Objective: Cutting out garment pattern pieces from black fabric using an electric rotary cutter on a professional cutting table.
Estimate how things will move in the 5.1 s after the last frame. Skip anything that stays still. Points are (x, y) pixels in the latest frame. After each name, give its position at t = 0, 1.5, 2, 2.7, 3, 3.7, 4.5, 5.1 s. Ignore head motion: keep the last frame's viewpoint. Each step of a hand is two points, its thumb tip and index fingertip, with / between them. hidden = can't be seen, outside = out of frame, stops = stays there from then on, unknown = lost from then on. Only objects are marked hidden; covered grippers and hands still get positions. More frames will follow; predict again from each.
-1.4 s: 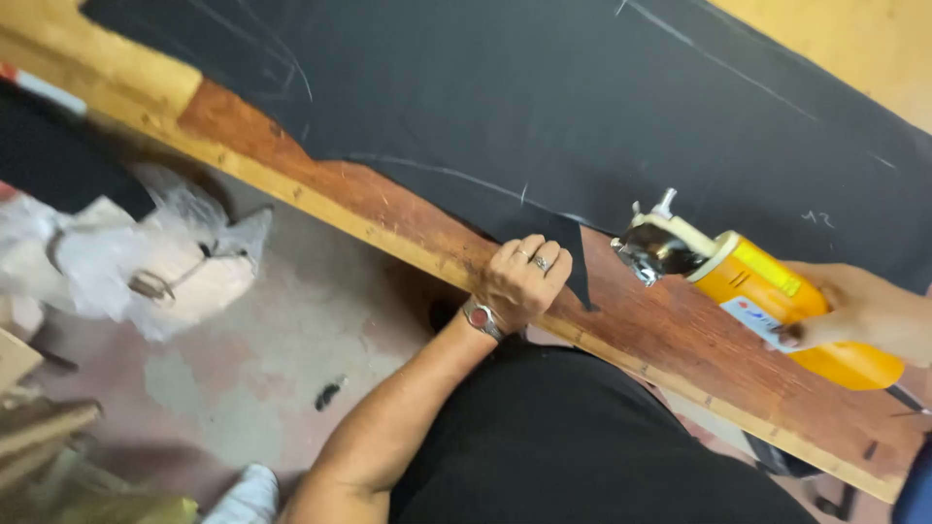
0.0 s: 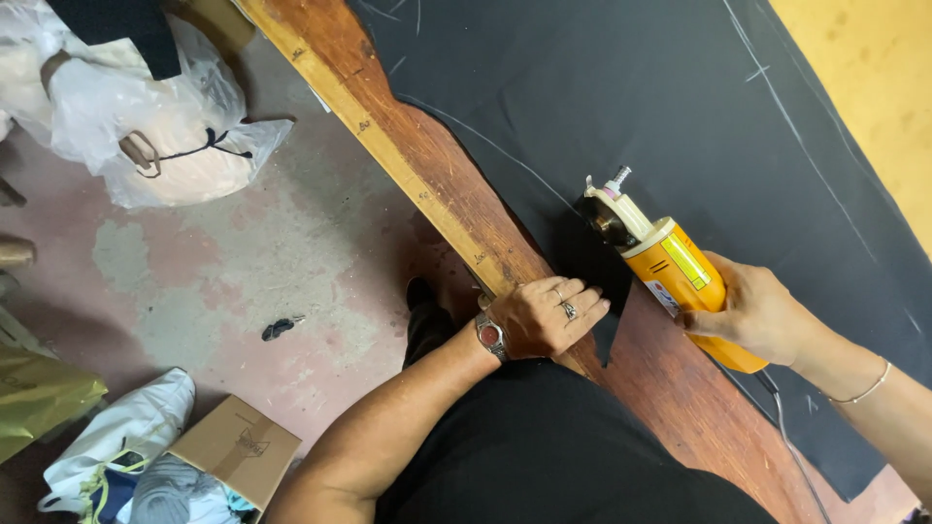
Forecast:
yellow electric rotary cutter: (676, 274) (584, 173) (549, 143) (496, 100) (488, 94) (830, 454) outside hidden
curved black fabric scrap: (561, 255) (553, 237) (551, 230) (549, 231) (553, 245) (592, 281) (521, 259) outside
black power cord: (786, 437) (719, 332) (690, 301) (648, 260) (638, 272) outside outside hidden
left hand: (593, 306)/(606, 302) (590, 308)/(601, 300) (590, 307)/(601, 301) (595, 308)/(599, 300) (591, 318)/(596, 317) (548, 307)/(553, 307) (522, 283)/(505, 249) outside
right hand: (681, 320)/(675, 270) (596, 224)/(601, 195) (565, 195)/(571, 169) (516, 152)/(523, 126) (507, 151)/(517, 127) (848, 504)/(777, 430) outside unknown

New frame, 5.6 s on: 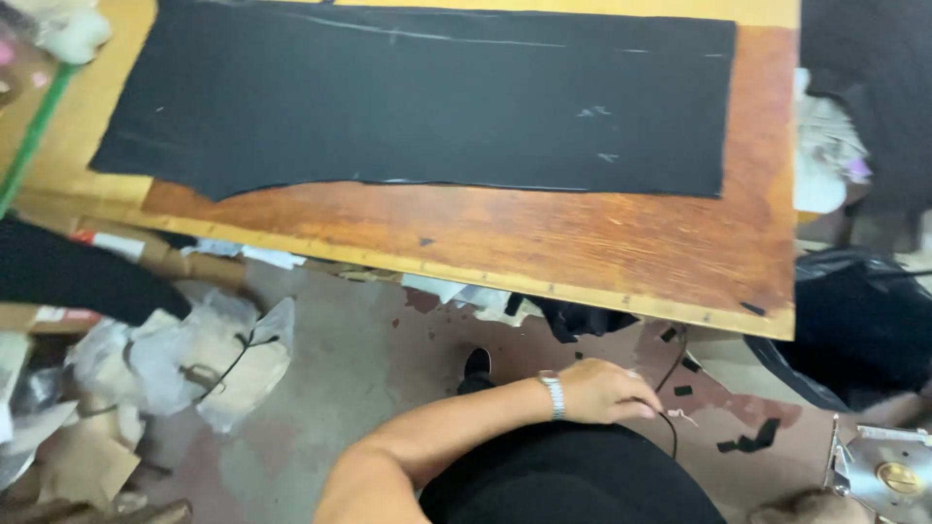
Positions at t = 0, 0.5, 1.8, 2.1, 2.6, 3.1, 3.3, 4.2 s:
yellow electric rotary cutter: hidden hidden (367, 259) (349, 262) (355, 246) (356, 240) (356, 238) (299, 169)
left hand: (647, 413)/(657, 414) (290, 393)/(299, 387) (299, 144)/(308, 160) (296, 136)/(306, 153) (296, 137)/(301, 154) (294, 136)/(296, 156) (297, 136)/(300, 156) (236, 156)/(285, 164)

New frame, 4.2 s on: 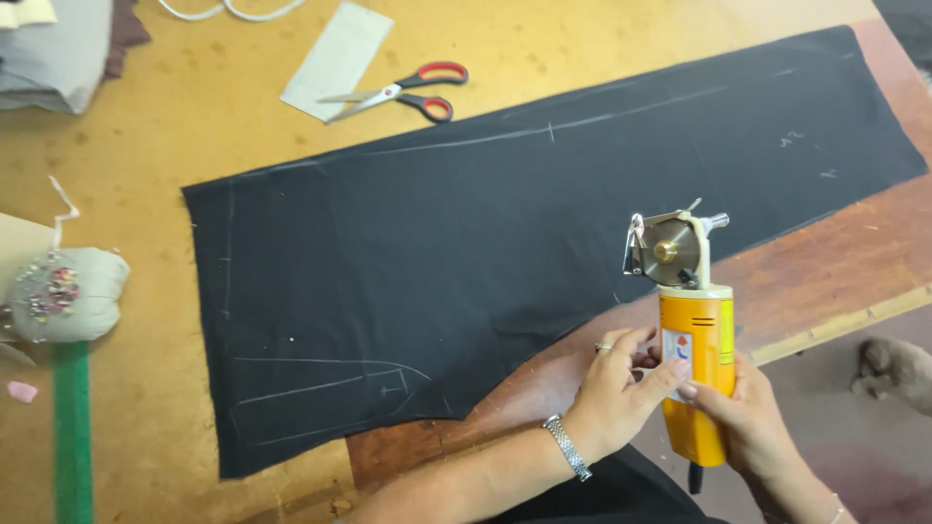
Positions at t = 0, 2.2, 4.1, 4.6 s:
yellow electric rotary cutter: (696, 338) (526, 318) (658, 286) (638, 279)
left hand: (685, 368)/(668, 340) (568, 363)/(559, 313) (726, 321)/(687, 280) (702, 333)/(667, 259)
right hand: (681, 386)/(676, 346) (807, 257)/(827, 248) unknown

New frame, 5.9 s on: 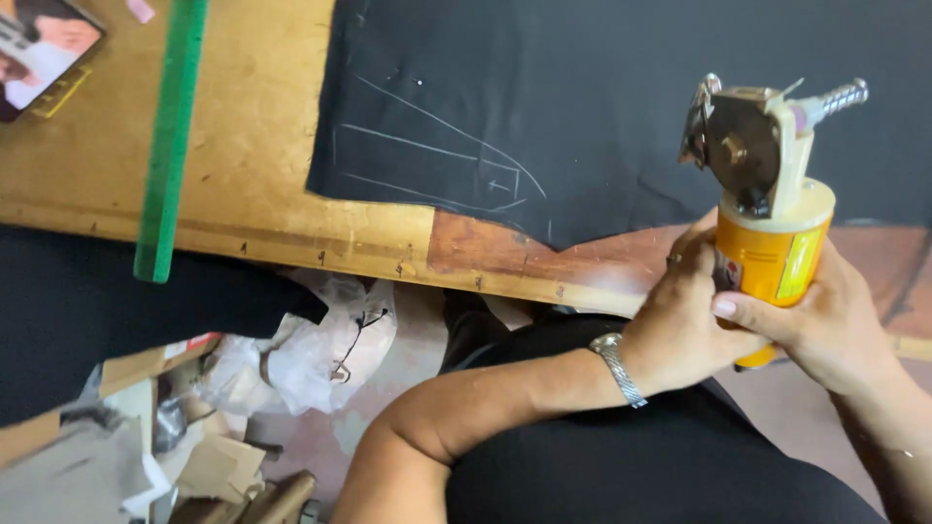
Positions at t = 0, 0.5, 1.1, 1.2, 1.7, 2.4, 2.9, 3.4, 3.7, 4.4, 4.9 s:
yellow electric rotary cutter: (769, 255) (671, 367) (622, 370) (622, 372) (620, 377) (614, 360) (609, 346) (604, 326) (607, 309) (613, 257) (604, 205)
left hand: (776, 339)/(735, 220) (498, 255)/(499, 259) (489, 199)/(504, 207) (488, 196)/(504, 204) (487, 191)/(505, 208) (492, 199)/(500, 213) (484, 191)/(492, 215) (462, 183)/(467, 198) (462, 184)/(466, 200) (468, 251)/(469, 205) (472, 253)/(465, 203)
right hand: (715, 304)/(751, 255) (643, 395)/(651, 379) (595, 396)/(617, 393) (593, 398)/(614, 394) (587, 424)/(614, 407) (582, 399)/(608, 397) (574, 382)/(602, 377) (569, 360)/(599, 357) (576, 341)/(603, 337) (587, 300)/(622, 291) (596, 253)/(619, 236)

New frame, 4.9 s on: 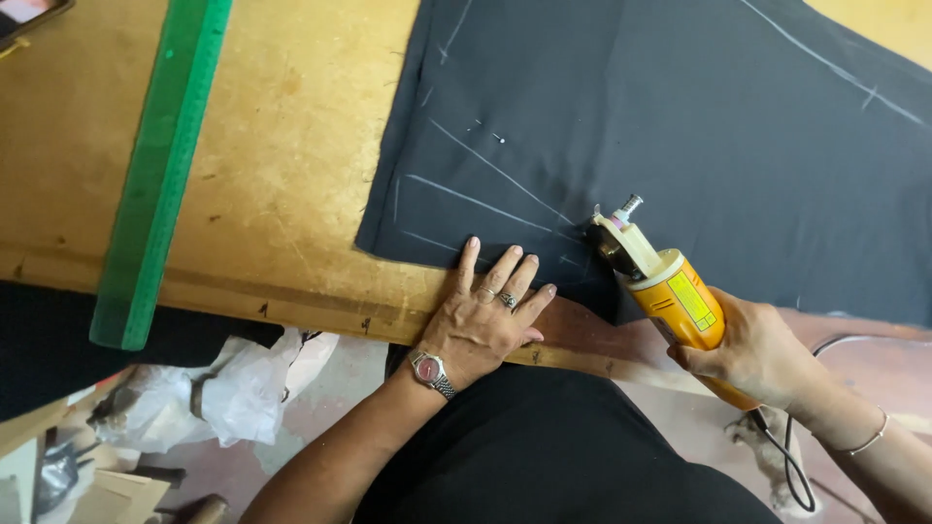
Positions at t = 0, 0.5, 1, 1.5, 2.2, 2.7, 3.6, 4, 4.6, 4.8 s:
yellow electric rotary cutter: (679, 301) (656, 257) (616, 216) (561, 166) (568, 123) (759, 326) (616, 450) (593, 436) (602, 408) (602, 400)
small chalk-marked black fabric piece: hidden hidden (470, 216) (470, 216) (470, 216) (446, 225) (435, 257) (425, 251) (422, 250) (417, 249)
left hand: (543, 334)/(552, 288) (548, 329)/(552, 288) (547, 330)/(554, 288) (544, 326)/(551, 286) (543, 328)/(549, 285) (501, 330)/(518, 300) (521, 288)/(514, 307) (514, 280)/(522, 299) stops
right hand: (674, 350)/(688, 331) (658, 310)/(669, 282) (621, 269)/(633, 233) (567, 222)/(588, 184) (584, 182)/(547, 160) (770, 396)/(721, 343) (597, 503)/(605, 486) (563, 473)/(588, 469) (570, 443)/(596, 433) (571, 432)/(597, 425)

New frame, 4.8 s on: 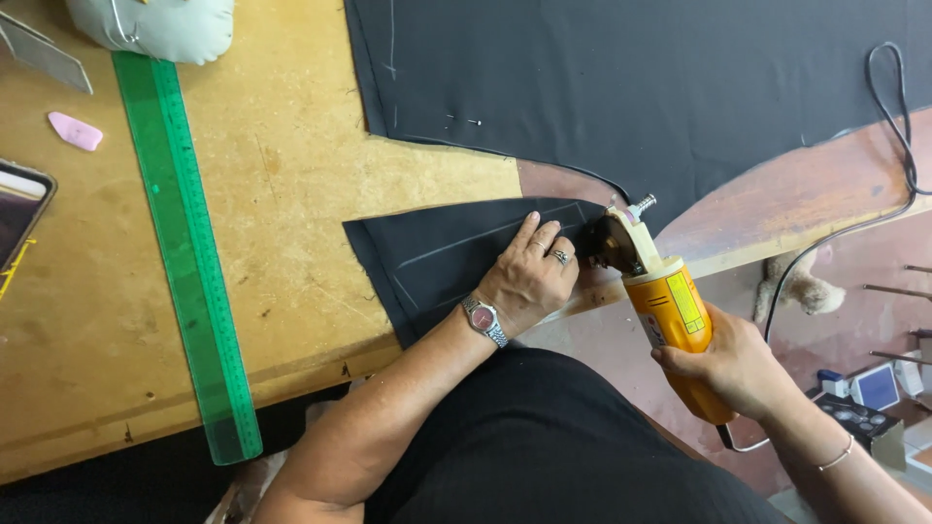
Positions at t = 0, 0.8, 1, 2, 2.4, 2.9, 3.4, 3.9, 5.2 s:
yellow electric rotary cutter: (670, 310) (667, 291) (680, 321) (684, 310) (672, 298) (642, 280) (593, 250) (525, 213) (853, 342)
small chalk-marked black fabric piece: (451, 258) (442, 233) (444, 235) (442, 233) (445, 233) (444, 235) (446, 238) (442, 243) (440, 246)
small pointed black fabric scrap: hidden hidden (603, 222) (603, 222) (603, 222) (603, 222) hidden hidden (624, 235)
left hand: (549, 246)/(564, 256) (511, 323)/(507, 312) (500, 278)/(479, 255) (510, 290)/(457, 237) (509, 291)/(452, 233) (510, 300)/(438, 230) (509, 299)/(429, 234) (505, 303)/(429, 241) (577, 220)/(636, 215)
right hand: (657, 350)/(675, 334) (667, 343)/(649, 314) (681, 371)/(675, 345) (693, 365)/(693, 327) (679, 352)/(680, 316) (649, 331)/(648, 292) (601, 304)/(606, 264) (522, 272)/(544, 231) (867, 394)/(786, 330)

